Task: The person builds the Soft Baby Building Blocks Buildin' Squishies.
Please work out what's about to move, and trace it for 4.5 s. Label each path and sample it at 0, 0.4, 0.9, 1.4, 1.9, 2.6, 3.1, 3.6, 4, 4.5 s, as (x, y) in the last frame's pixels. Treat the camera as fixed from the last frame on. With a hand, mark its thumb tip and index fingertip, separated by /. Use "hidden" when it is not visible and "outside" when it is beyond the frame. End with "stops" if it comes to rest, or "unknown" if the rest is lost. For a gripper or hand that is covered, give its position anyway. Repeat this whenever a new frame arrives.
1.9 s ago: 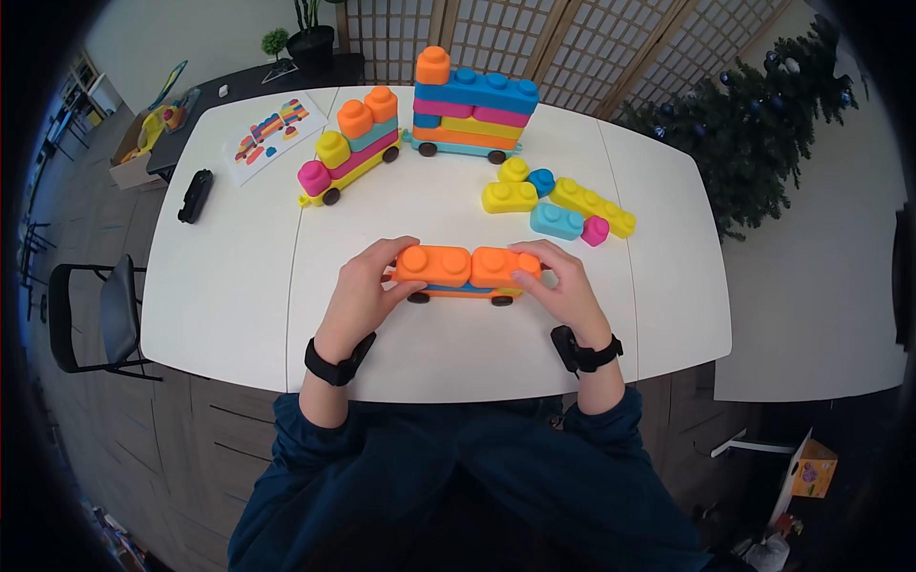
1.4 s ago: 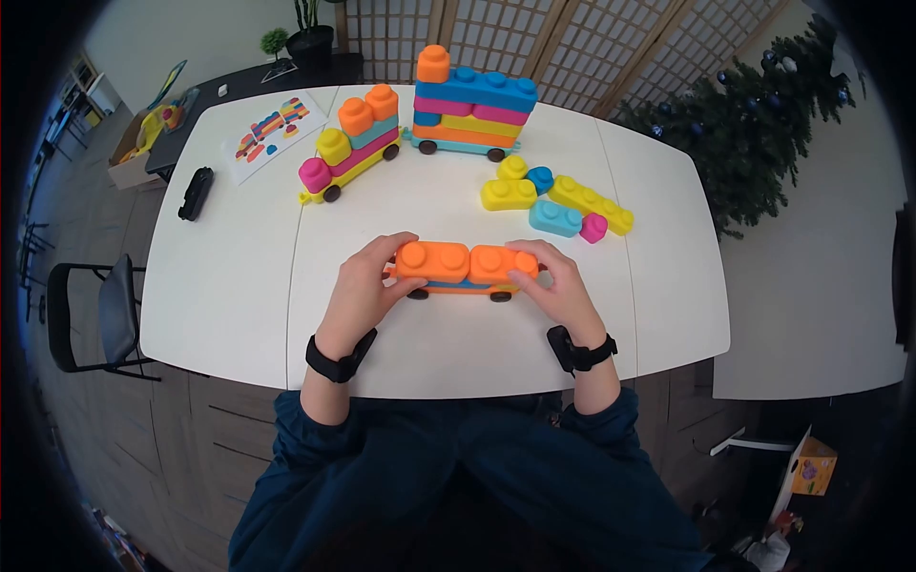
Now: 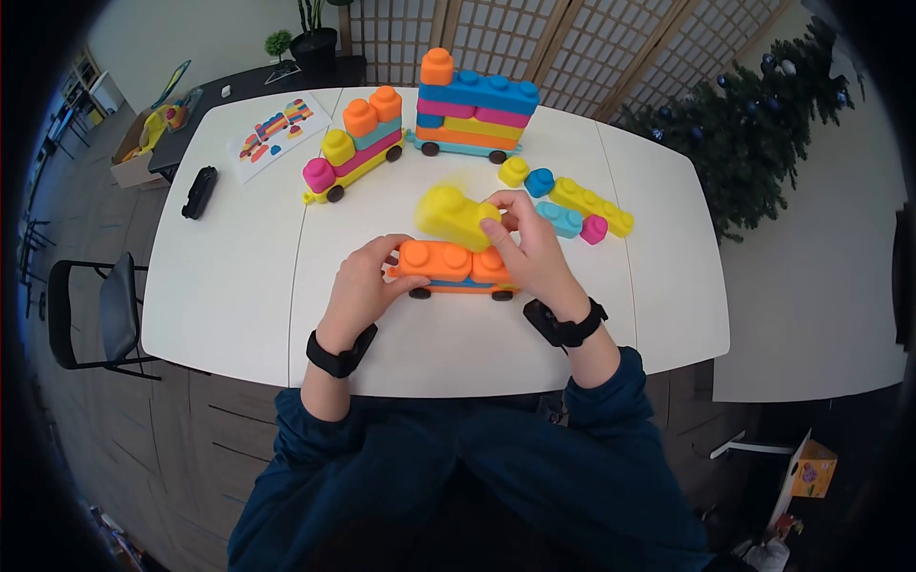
yellow two-stud block: (457, 217) (435, 244) (434, 250) (431, 252) (434, 251) (431, 251) stops
yellow single-stud block: (514, 172) (514, 172) (514, 172) (514, 172) (513, 172) (491, 247) (489, 255) stops
left hand: (425, 278)/(407, 240) (422, 277)/(406, 237) (414, 259)/(409, 221) (418, 264)/(408, 217) (420, 269)/(411, 225) (416, 268)/(407, 223) stops
right hand: (480, 219)/(490, 202) (454, 243)/(463, 219) (448, 259)/(458, 234) (468, 236)/(470, 205) (514, 170)/(525, 158) (495, 253)/(490, 226) (488, 263)/(486, 235) (486, 263)/(486, 233) (526, 195)/(533, 181) (536, 172)/(547, 160)

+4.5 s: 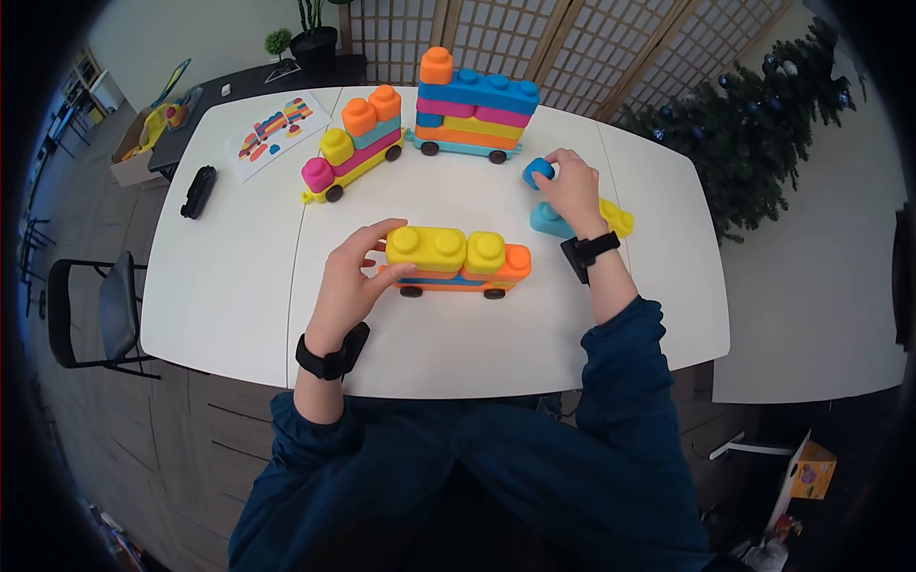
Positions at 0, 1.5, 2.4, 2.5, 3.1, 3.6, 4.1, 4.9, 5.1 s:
blue single-stud block: (538, 173) (518, 253) (517, 269) stops
long yellow four-stud block: (610, 213) (610, 213) (591, 204) (594, 201) (476, 232) (475, 242) stops
left hand: (412, 265)/(401, 221) (410, 262)/(400, 217) (413, 262)/(405, 216) (413, 261)/(404, 215) (393, 230)/(379, 168) (396, 235)/(401, 204) stops
right hand: (536, 172)/(547, 160) (515, 258)/(512, 228) (618, 211)/(624, 206) (624, 207)/(632, 203) (534, 226)/(543, 212) (519, 240)/(529, 219) stops

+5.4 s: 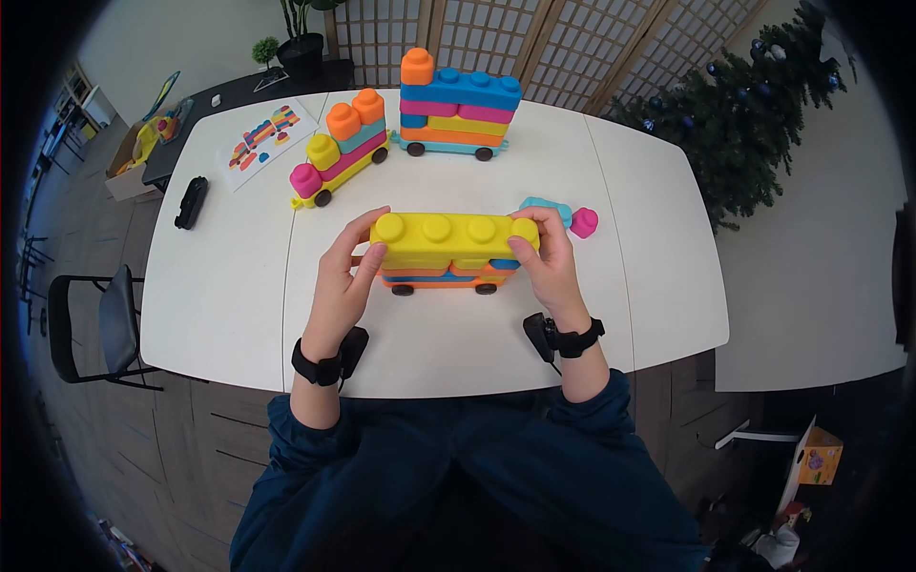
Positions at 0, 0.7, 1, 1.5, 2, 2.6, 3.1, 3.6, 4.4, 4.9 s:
orange wheeled block wagon: (445, 280) (444, 280) (445, 280) (444, 280) (443, 280) (442, 281) (443, 281) (445, 280) (445, 279) (512, 237)
yellow two-stud block: (417, 263) (417, 263) (417, 263) (417, 263) (417, 263) (417, 263) (417, 263) (417, 263) (417, 263) (499, 210)
yellow single-stud block: (469, 265) (469, 265) (469, 265) (469, 265) (469, 265) (469, 265) (469, 265) (469, 265) (469, 265) (537, 228)
blue single-stud block: (504, 265) (504, 265) (504, 265) (504, 265) (504, 265) (504, 265) (504, 265) (504, 265) (504, 265) (569, 241)
long yellow four-stud block: (454, 236) (455, 235) (454, 235) (455, 233) (450, 247) (451, 249) (453, 249) (453, 250) (451, 251) (526, 207)
light blue two-stud block: (547, 209) (547, 209) (547, 209) (548, 190) (460, 216) (459, 221) (459, 221) (459, 221) (459, 221) (548, 180)
pink single-stud block: (584, 222) (584, 222) (584, 222) (584, 222) (584, 222) (584, 222) (584, 222) (555, 208) (525, 226) (601, 213)
right hand: (505, 236)/(514, 214) (505, 237)/(513, 214) (543, 209)/(549, 186) (549, 205)/(555, 178) (471, 230)/(463, 188) (507, 218)/(511, 165) (580, 228)/(587, 205) (553, 223)/(557, 179) (499, 272)/(503, 215) (538, 252)/(547, 219)

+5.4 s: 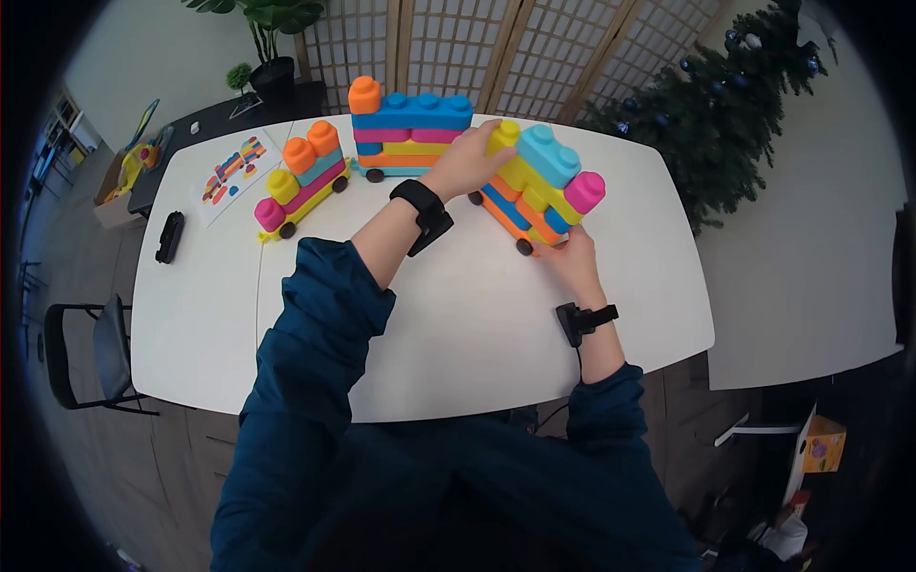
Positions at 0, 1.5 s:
left hand: (516, 148)/(496, 119) (289, 194)/(278, 157)

